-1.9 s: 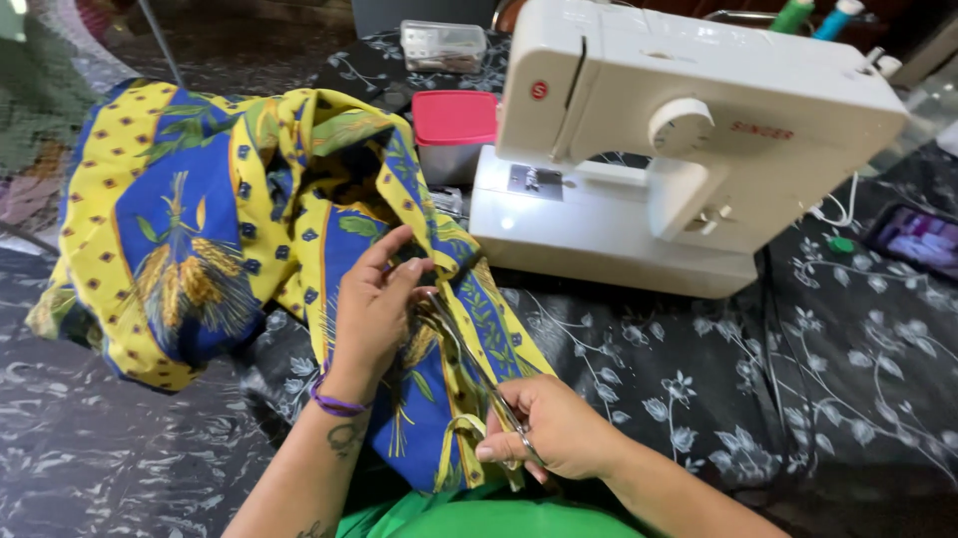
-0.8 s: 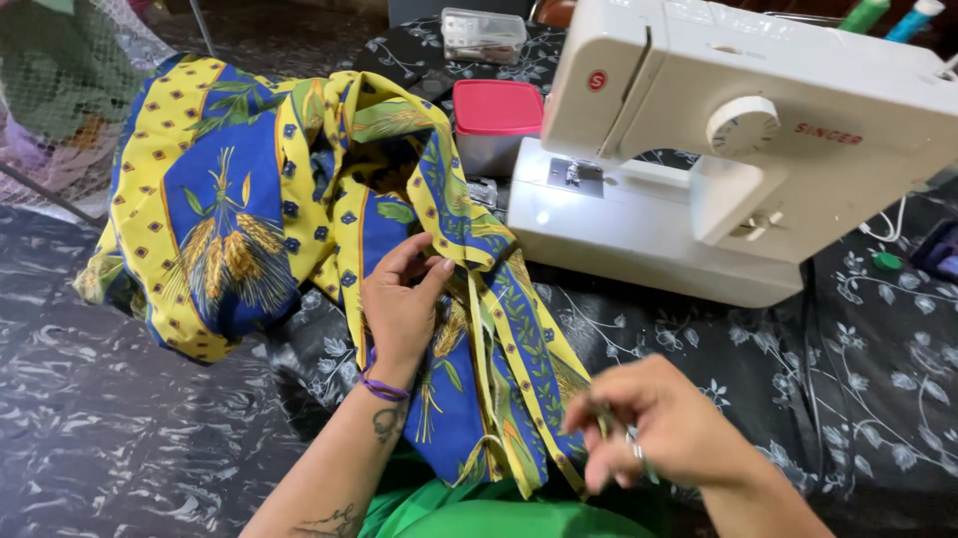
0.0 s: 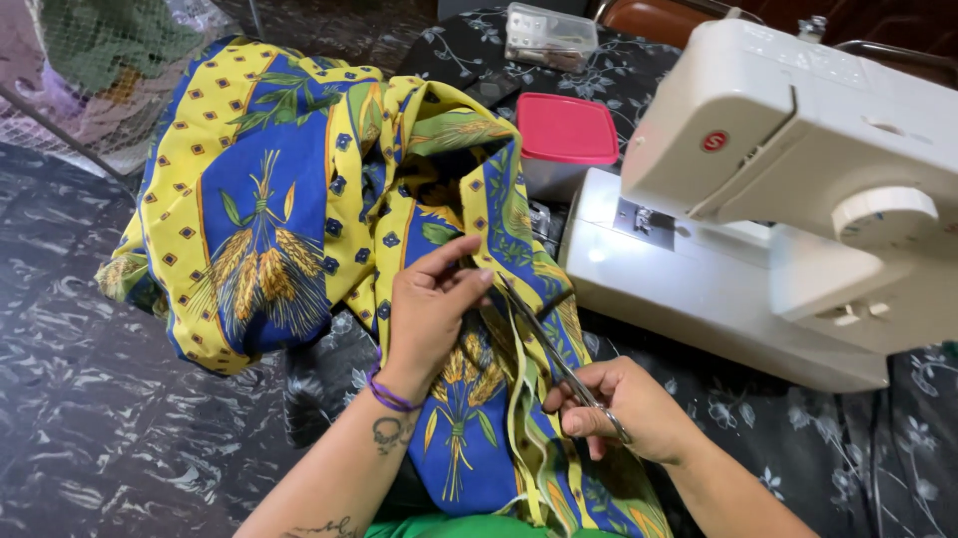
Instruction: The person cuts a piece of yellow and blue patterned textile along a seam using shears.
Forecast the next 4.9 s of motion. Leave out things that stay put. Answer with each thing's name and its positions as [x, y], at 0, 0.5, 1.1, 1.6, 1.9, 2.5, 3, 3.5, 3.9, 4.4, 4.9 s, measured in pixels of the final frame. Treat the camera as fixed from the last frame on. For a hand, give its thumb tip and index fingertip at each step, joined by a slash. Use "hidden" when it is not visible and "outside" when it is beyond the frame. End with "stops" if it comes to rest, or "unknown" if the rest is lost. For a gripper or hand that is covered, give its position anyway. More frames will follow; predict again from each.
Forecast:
yellow and blue patterned fabric: [367, 239] [367, 221] [385, 223] [399, 230] [399, 224] [376, 211] [364, 227] stops
metal shears: [566, 374] [557, 351] [576, 369] [626, 367] [627, 368] [599, 358] [596, 352] [598, 362] [599, 362] [602, 364] [607, 357]
left hand: [492, 275]/[480, 239] [514, 294]/[495, 235] [519, 306]/[534, 256] [581, 291]/[588, 208] [574, 284]/[551, 197] [558, 299]/[558, 211] [551, 301]/[559, 212] [549, 300]/[558, 215] [547, 302]/[559, 214] [550, 302]/[562, 214] [546, 274]/[551, 217]
right hand: [563, 424]/[549, 409] [560, 403]/[543, 395] [587, 425]/[568, 420] [636, 425]/[599, 415] [634, 428]/[598, 414] [609, 418]/[584, 407] [597, 414]/[581, 407] [587, 429]/[593, 417] [584, 428]/[603, 422] [582, 427]/[603, 424] [606, 425]/[600, 416]

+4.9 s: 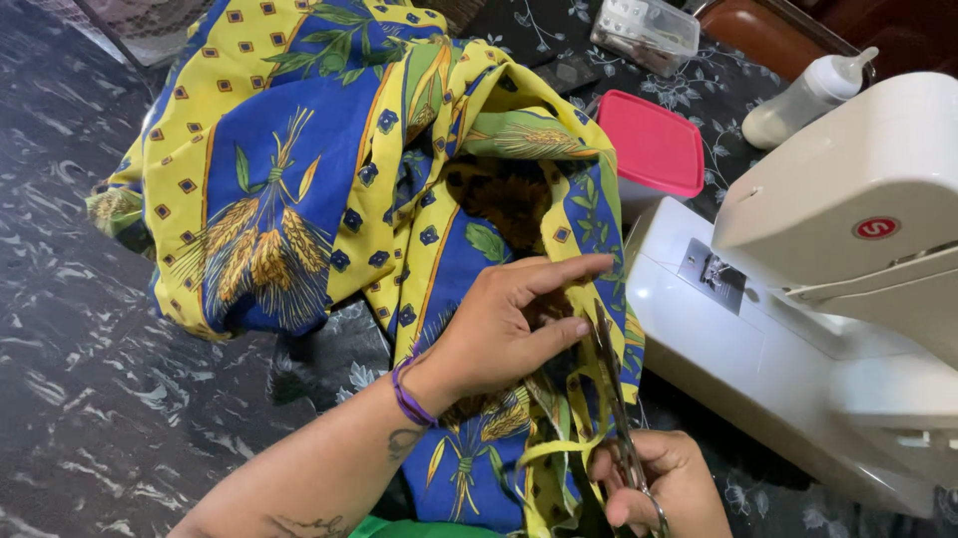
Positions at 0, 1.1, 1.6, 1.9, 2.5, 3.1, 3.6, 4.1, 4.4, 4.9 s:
yellow and blue patterned fabric: [386, 224] [376, 234] [374, 234] [374, 233] [379, 231] [378, 235] stops
metal shears: [620, 418] [605, 394] [604, 390] [601, 388] [606, 391] [603, 368] [600, 365] [598, 363] [595, 361] [600, 370]
left hand: [586, 325]/[611, 261] [579, 353]/[598, 239] [579, 353]/[599, 238] [580, 353]/[598, 239] [564, 284]/[566, 221] [559, 307]/[580, 230] [560, 314]/[577, 223] [558, 316]/[577, 224] [559, 316]/[576, 223] [538, 256]/[565, 229]
right hand: [605, 501]/[595, 479] [589, 470]/[587, 452] [577, 465]/[586, 449] [572, 462]/[590, 451] [579, 458]/[595, 456] [595, 450]/[586, 430] [585, 440]/[585, 424] [576, 437]/[589, 429] [570, 433]/[588, 434] [590, 442]/[590, 429]

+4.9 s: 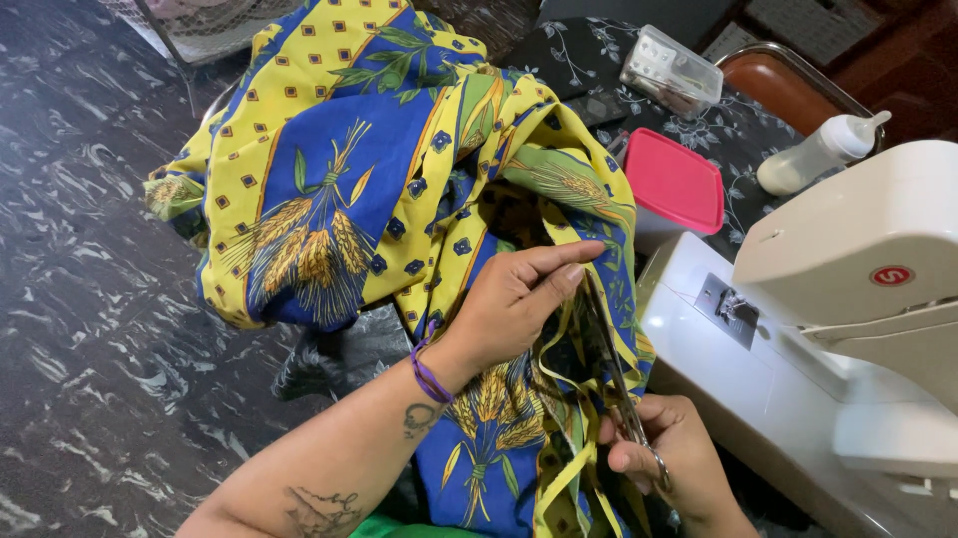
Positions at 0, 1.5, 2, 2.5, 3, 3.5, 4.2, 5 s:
yellow and blue patterned fabric: [424, 239] [423, 242] [423, 240] [440, 232] [458, 247] [467, 267] [689, 425] [658, 448]
metal shears: [620, 386] [612, 371] [609, 367] [690, 424] [624, 414] [629, 476] outside outside
left hand: [578, 269]/[603, 247] [598, 314]/[597, 227] [600, 316]/[596, 224] [605, 277]/[598, 216] [597, 264]/[592, 214] [587, 224]/[581, 187] [913, 276]/[933, 234] [673, 463]/[671, 430]
right hand: [608, 453]/[606, 443] [594, 433]/[598, 432] [583, 421]/[596, 431] [632, 456]/[671, 476] [597, 481]/[653, 457] outside/[655, 536] outside outside

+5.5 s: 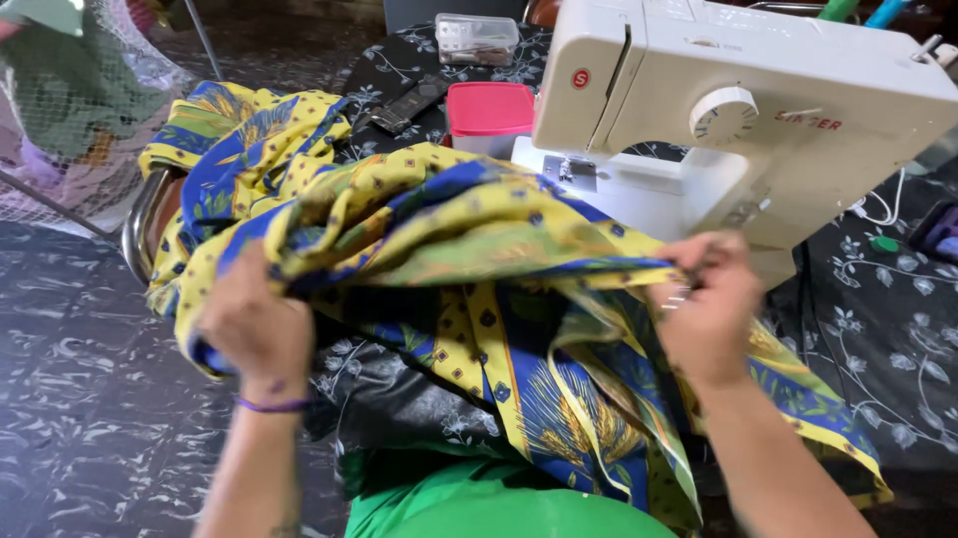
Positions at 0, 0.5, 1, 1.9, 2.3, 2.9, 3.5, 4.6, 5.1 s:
yellow and blue patterned fabric: [457, 269] [486, 258] [508, 283] [478, 282] [472, 297] [471, 304] stops
metal shears: [711, 262] [769, 389] [690, 429] [694, 461] [658, 462] [613, 464] [601, 462] [612, 460] [620, 453]
left hand: [255, 276]/[257, 233] [518, 44]/[508, 48] [506, 164]/[505, 175] [506, 337]/[491, 327] [512, 369]/[499, 321] [514, 404]/[491, 325] [507, 409]/[479, 325] stops
right hand: [650, 266]/[680, 270] [705, 463]/[730, 440] [671, 487]/[673, 455] outside/[658, 521] unknown

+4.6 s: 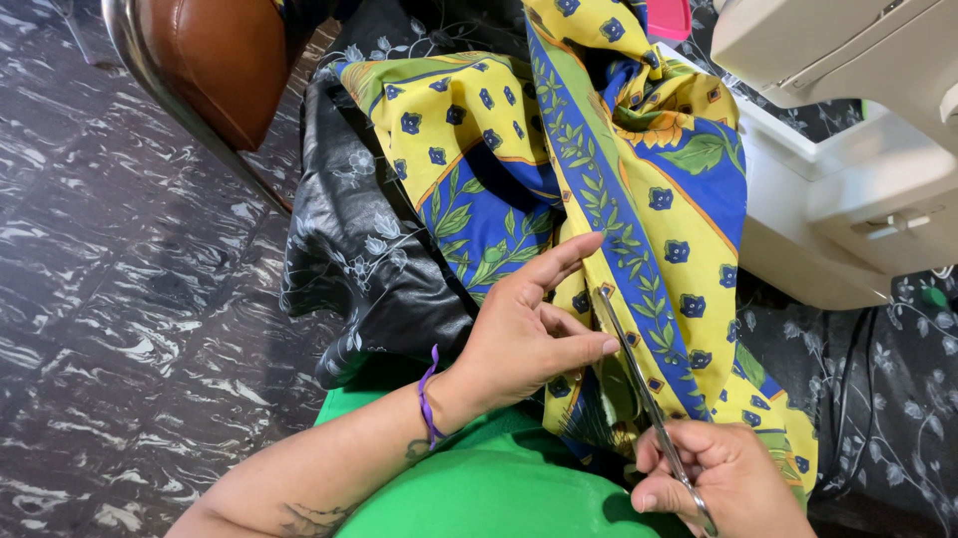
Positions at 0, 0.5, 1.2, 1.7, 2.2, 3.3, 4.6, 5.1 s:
yellow and blue patterned fabric: [591, 217] [597, 216] [597, 178] [688, 217] [639, 234] [638, 215] [730, 215] [685, 217]
metal shears: [654, 415] [658, 410] [815, 256] [941, 352] [952, 156] hidden outside hidden
left hand: [615, 345]/[600, 240] [612, 342]/[598, 238] [566, 69]/[542, 15] [838, 91]/outside [837, 140]/outside [638, 12]/[671, 5] outside unknown
right hand: [627, 501]/[643, 477] [666, 511]/[676, 493] [720, 278]/[769, 287] [856, 348]/[893, 365] [816, 219]/[886, 220] [909, 472]/[901, 465] [943, 471]/outside unknown

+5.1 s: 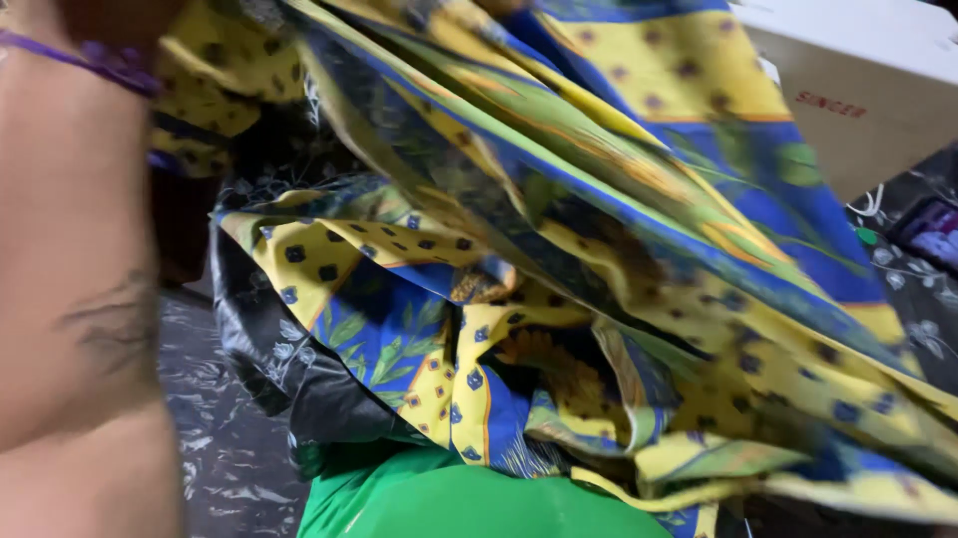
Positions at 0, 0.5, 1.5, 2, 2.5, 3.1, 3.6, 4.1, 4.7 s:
yellow and blue patterned fabric: [513, 242] [519, 241] [438, 221] [427, 202] [440, 223] [469, 254] [470, 269] [458, 255] [471, 262]
metal shears: hidden hidden [540, 214] [529, 140] [686, 413] [677, 503] [677, 464] [629, 489] [625, 517]

